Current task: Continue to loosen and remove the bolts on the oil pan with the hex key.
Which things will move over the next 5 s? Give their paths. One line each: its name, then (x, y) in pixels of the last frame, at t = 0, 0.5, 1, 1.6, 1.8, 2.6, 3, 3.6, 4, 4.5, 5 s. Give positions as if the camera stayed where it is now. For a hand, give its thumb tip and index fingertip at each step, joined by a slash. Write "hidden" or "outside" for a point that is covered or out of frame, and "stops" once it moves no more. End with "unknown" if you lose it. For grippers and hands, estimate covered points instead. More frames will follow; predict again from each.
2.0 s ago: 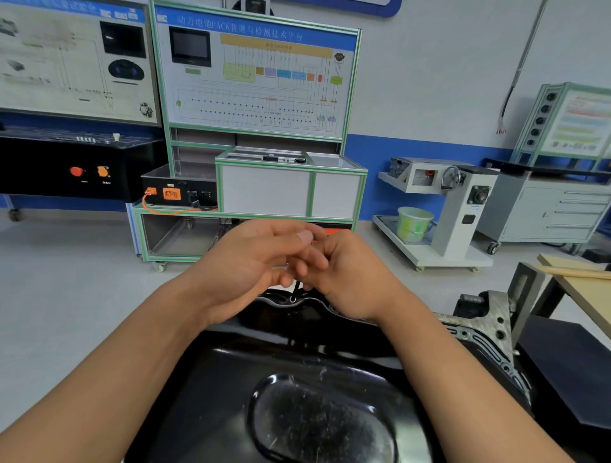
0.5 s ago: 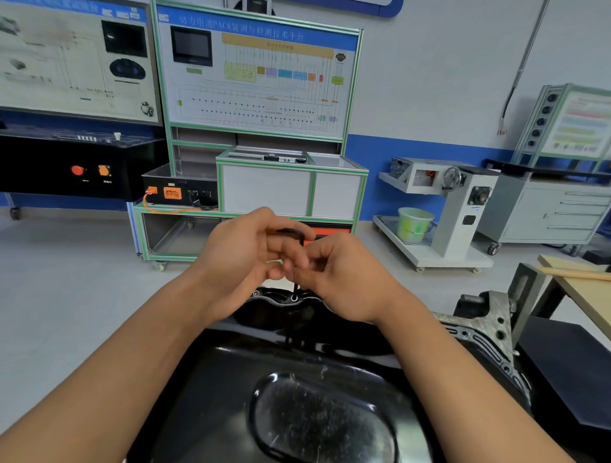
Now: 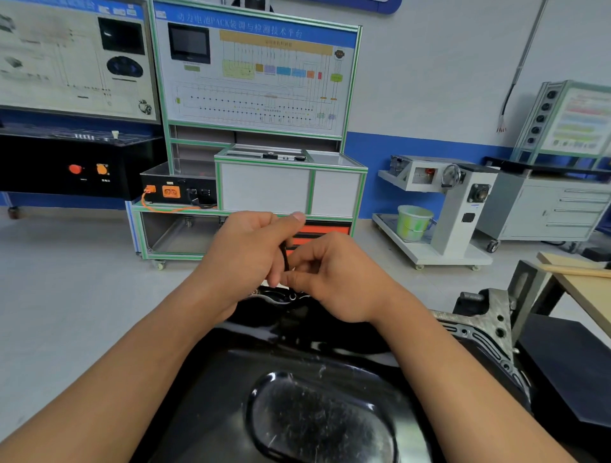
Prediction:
black L-shaped hex key: (285, 260) (299, 267) (285, 260) (296, 283) (290, 259) (297, 283) (298, 272) (299, 256) (296, 255) (292, 254) (256, 210)
left hand: (300, 211)/(288, 249) (306, 239)/(327, 240) (294, 209)/(293, 249) (324, 230)/(317, 244) (313, 215)/(295, 249) (317, 240)/(322, 241) (303, 209)/(293, 247) (287, 227)/(318, 241) (314, 217)/(293, 247) (301, 217)/(301, 251) (245, 177)/(262, 209)
right hand: (279, 278)/(286, 287) (289, 269)/(303, 282) (278, 278)/(295, 289) (289, 269)/(300, 284) (281, 277)/(294, 291) (291, 270)/(300, 283) (286, 277)/(276, 285) (284, 275)/(301, 287) (281, 278)/(285, 289) (291, 278)/(296, 287) (289, 281)/(316, 260)

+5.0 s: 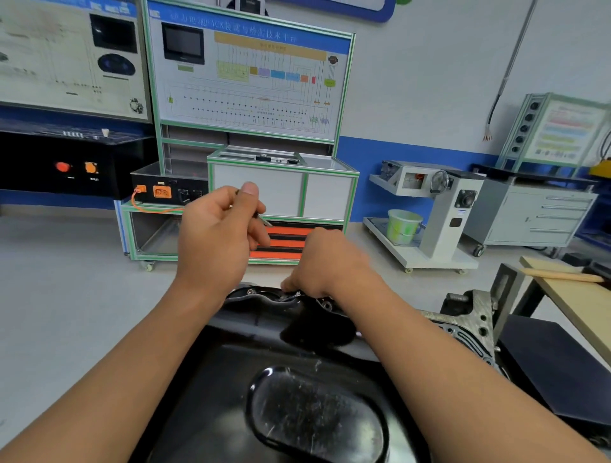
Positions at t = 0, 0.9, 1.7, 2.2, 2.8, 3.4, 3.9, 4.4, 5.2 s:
black L-shaped hex key: (256, 214) (265, 240) outside outside outside (363, 184) (246, 253) (247, 256) (250, 266)
small steel socket-head bolt: (284, 295) hidden outside outside hidden hidden hidden hidden hidden
left hand: (247, 182)/(262, 213) (257, 197)/(266, 233) outside outside outside (396, 108)/(394, 164) (236, 213)/(245, 242) (237, 224)/(249, 246) (265, 234)/(242, 274)
right hand: (285, 282)/(312, 262) (277, 286)/(301, 286) outside outside outside (348, 201)/(342, 223) (244, 258)/(251, 269) (250, 264)/(259, 278) (246, 268)/(250, 283)

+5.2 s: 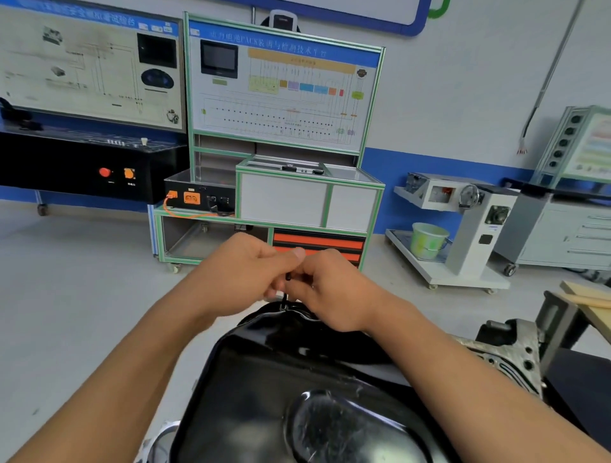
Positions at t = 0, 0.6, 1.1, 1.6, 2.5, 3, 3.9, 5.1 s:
black L-shaped hex key: (287, 282) (290, 271) (293, 281) (299, 275) (282, 282) (303, 272) (291, 292) (285, 295)
left hand: (305, 251)/(281, 291) (289, 240)/(300, 255) (321, 274)/(309, 273) (296, 244)/(318, 254) (299, 236)/(275, 265) (302, 265)/(319, 265) (308, 258)/(322, 255) (322, 257)/(301, 266)
right hand: (282, 283)/(286, 298) (282, 286)/(294, 303) (284, 285)/(287, 298) (292, 289)/(302, 301) (276, 289)/(287, 304) (293, 292)/(307, 303) (293, 286)/(302, 296) (280, 287)/(288, 298)

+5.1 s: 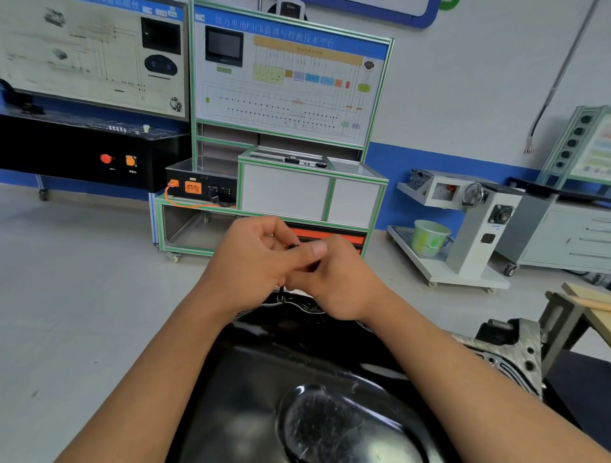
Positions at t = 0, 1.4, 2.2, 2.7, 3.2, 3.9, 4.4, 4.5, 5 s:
black L-shaped hex key: (282, 284) (288, 260) (280, 260) (278, 280) (289, 264) (282, 256) (275, 276) (268, 267) (287, 268)
left hand: (322, 246)/(299, 255) (281, 231)/(307, 237) (267, 226)/(291, 237) (309, 245)/(290, 254) (287, 239)/(311, 241) (266, 224)/(291, 234) (301, 234)/(280, 249) (286, 219)/(259, 252) (291, 241)/(316, 239)
right hand: (277, 276)/(285, 287) (274, 273)/(278, 288) (269, 276)/(279, 287) (268, 277)/(269, 286) (276, 273)/(280, 286) (272, 272)/(280, 284) (270, 273)/(278, 285) (264, 276)/(264, 284) (275, 271)/(283, 287)

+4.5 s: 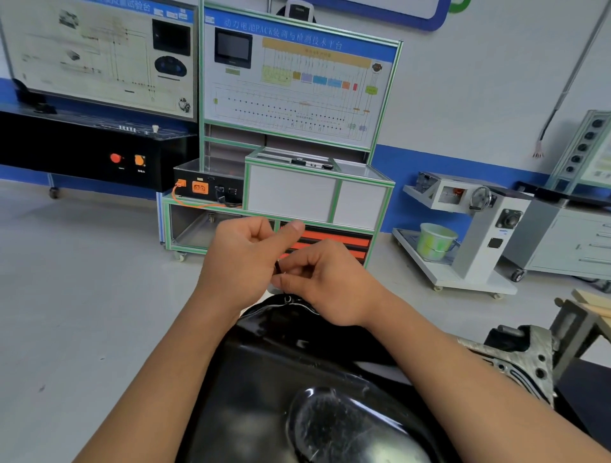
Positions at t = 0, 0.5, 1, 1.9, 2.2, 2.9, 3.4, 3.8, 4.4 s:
black L-shaped hex key: (278, 268) (297, 269) (276, 271) (275, 266) (296, 264) (288, 260) (285, 279) (288, 260) (278, 270)
left hand: (298, 221)/(270, 254) (303, 243)/(326, 242) (282, 219)/(268, 256) (276, 217)/(272, 255) (295, 237)/(321, 240) (274, 225)/(301, 233) (311, 233)/(291, 251) (275, 224)/(303, 239) (292, 216)/(264, 254)
right hand: (273, 278)/(274, 285) (284, 273)/(292, 288) (270, 287)/(276, 292) (268, 286)/(281, 295) (287, 275)/(291, 288) (277, 271)/(287, 287) (280, 271)/(288, 291) (278, 267)/(294, 289) (271, 275)/(280, 292)

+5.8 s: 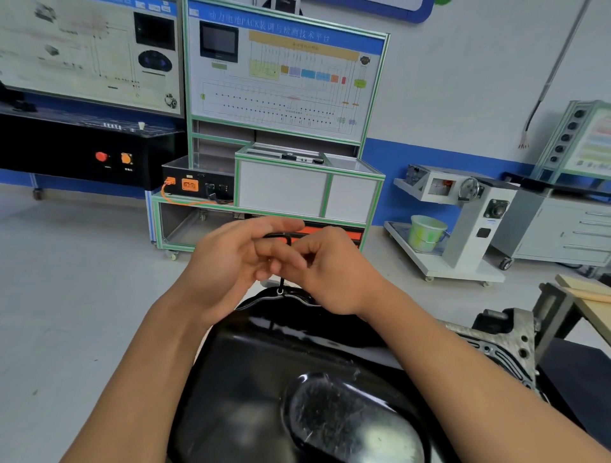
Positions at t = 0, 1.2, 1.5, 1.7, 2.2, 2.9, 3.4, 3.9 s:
black L-shaped hex key: (286, 253) (283, 250) (287, 245) (290, 242) (299, 231) (288, 249) (285, 255) (273, 259)
left hand: (270, 226)/(304, 230) (274, 251)/(292, 228) (290, 286)/(285, 291) (291, 287)/(281, 294) (281, 288)/(269, 285) (264, 292)/(283, 291) (270, 290)/(291, 295) (271, 288)/(279, 292)
right hand: (273, 265)/(287, 285) (274, 259)/(293, 279) (279, 258)/(297, 274) (280, 256)/(298, 274) (289, 231)/(303, 260) (282, 243)/(299, 267) (280, 252)/(291, 272) (271, 268)/(282, 285)

